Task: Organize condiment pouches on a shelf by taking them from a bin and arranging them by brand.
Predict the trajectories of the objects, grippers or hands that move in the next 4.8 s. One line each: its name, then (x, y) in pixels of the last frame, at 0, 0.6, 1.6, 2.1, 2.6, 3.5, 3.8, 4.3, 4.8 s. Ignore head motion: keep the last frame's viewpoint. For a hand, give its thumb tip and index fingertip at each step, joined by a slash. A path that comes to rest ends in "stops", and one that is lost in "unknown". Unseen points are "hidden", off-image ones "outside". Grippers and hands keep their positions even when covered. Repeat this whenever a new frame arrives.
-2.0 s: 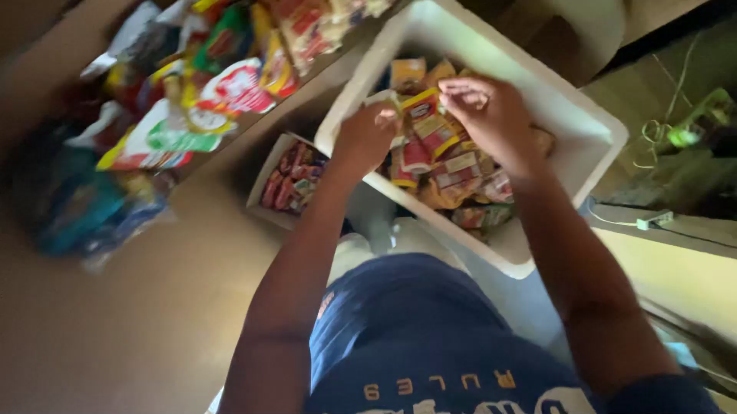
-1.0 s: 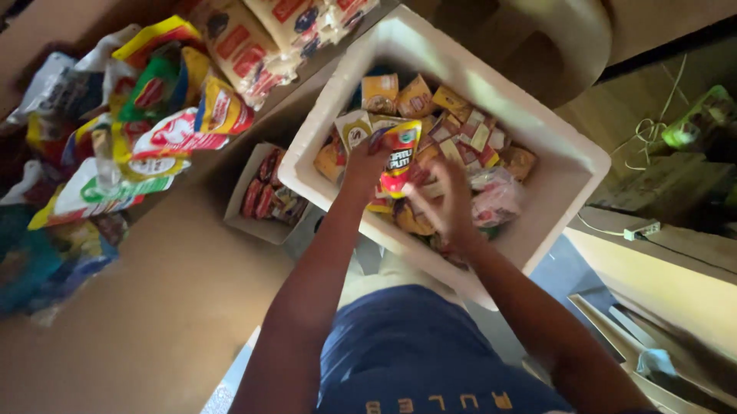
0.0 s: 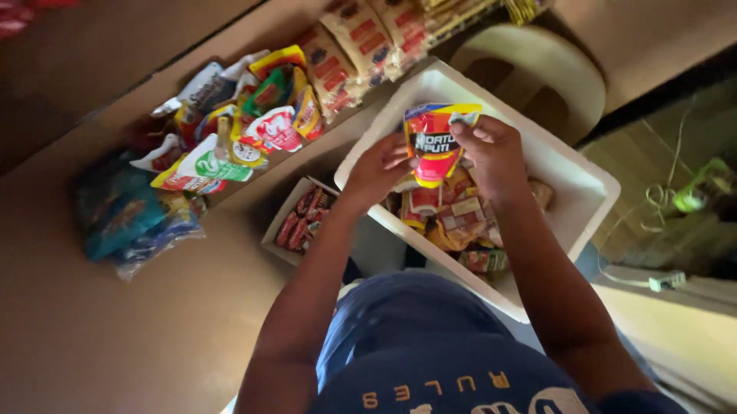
red and yellow Datu Puti pouch: (438, 144) (441, 128) outside outside outside hidden hidden hidden hidden
clear yellow patis pouch: (387, 141) (387, 141) (387, 141) (387, 141) (387, 141) (387, 141) (387, 141) (392, 132) (405, 130)
left hand: (416, 161)/(414, 136) (415, 139)/(417, 129) outside outside outside outside (393, 108)/(391, 100) (409, 149)/(395, 143) (404, 135)/(403, 134)
right hand: (456, 130)/(450, 124) (460, 142)/(454, 126) outside outside outside unknown

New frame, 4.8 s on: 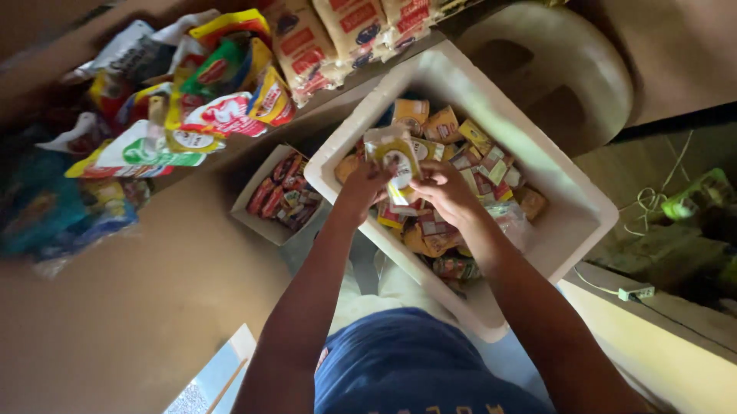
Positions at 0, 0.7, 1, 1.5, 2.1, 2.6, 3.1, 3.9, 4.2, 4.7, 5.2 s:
clear yellow patis pouch: (395, 164) (396, 159) (403, 178) (418, 200) (397, 113) outside outside outside outside outside hidden
left hand: (393, 172)/(391, 166) (406, 167)/(381, 140) (405, 169)/(398, 156) (407, 161)/(400, 140) (376, 126)/(372, 101) outside outside outside outside outside unknown
right hand: (411, 186)/(409, 170) (410, 197)/(415, 173) (420, 184)/(429, 159) (438, 168)/(432, 160) (430, 139)/(424, 113) outside outside outside outside outside unknown

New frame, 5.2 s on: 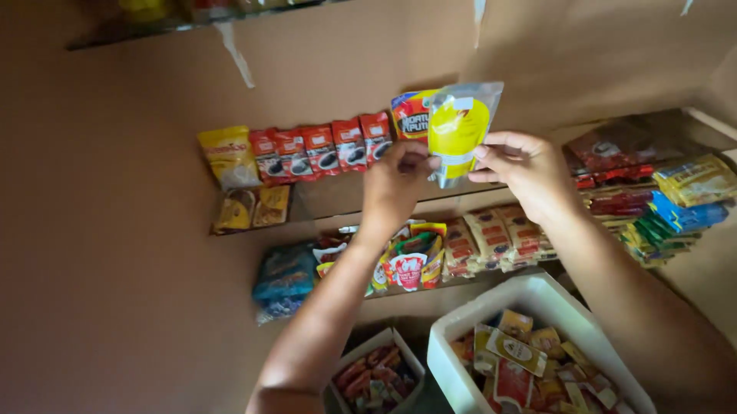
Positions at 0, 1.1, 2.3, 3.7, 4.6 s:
red and yellow Datu Puti pouch: (413, 120) (413, 120) (413, 120) (414, 153) outside
clear yellow patis pouch: (459, 130) outside outside hidden outside
left hand: (437, 162)/(426, 153) outside outside (408, 177)/(382, 156) outside
right hand: (485, 151)/(478, 142) outside outside (422, 165)/(424, 156) outside

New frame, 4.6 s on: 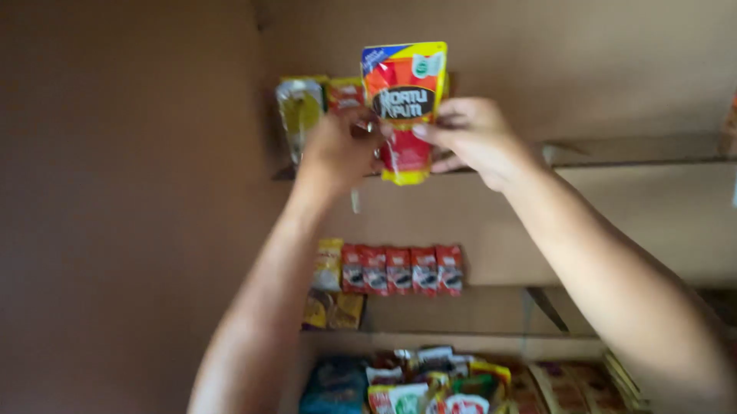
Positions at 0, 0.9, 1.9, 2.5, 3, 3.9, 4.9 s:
red and yellow Datu Puti pouch: (404, 110) (361, 98) stops
left hand: (388, 128)/(380, 125) (330, 114)/(299, 77) (336, 109)/(298, 79) (484, 218)/(465, 202) outside outside outside
right hand: (418, 129)/(422, 122) (367, 112)/(375, 111) (374, 125)/(406, 105) (535, 218)/(533, 215) outside outside outside

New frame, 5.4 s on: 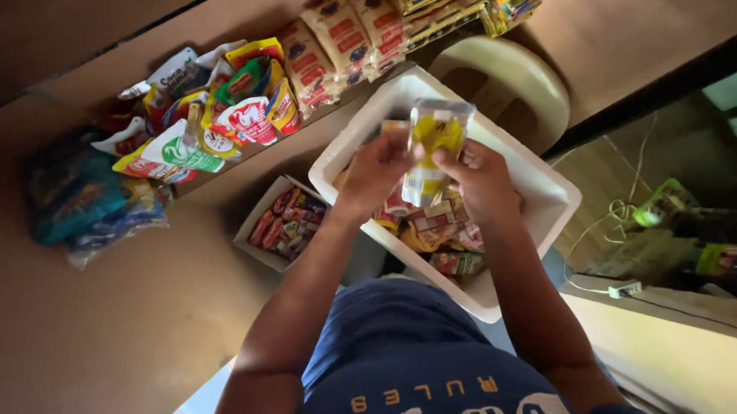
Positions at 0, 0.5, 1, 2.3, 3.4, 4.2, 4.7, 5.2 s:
clear yellow patis pouch: (434, 151) (420, 137) (416, 153) hidden hidden hidden hidden hidden

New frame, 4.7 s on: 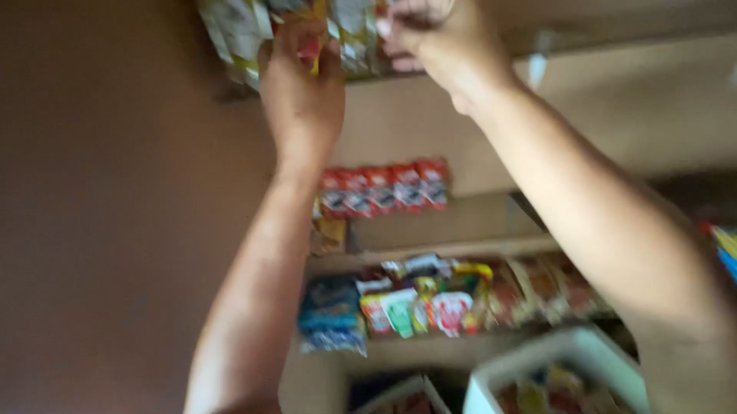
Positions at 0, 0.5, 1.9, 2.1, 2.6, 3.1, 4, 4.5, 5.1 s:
red and white Silver Swan soy sauce pouch: (578, 381) (578, 381) outside outside outside outside (618, 357) (661, 184) outside
left hand: (329, 47)/(309, 26) (514, 265)/(499, 270) outside outside (592, 408)/(587, 408) outside (580, 356)/(578, 351) (543, 210)/(548, 201) outside
right hand: (386, 28)/(390, 18) (595, 304)/(592, 299) outside outside outside outside (653, 385)/(645, 373) (669, 203)/(649, 186) outside

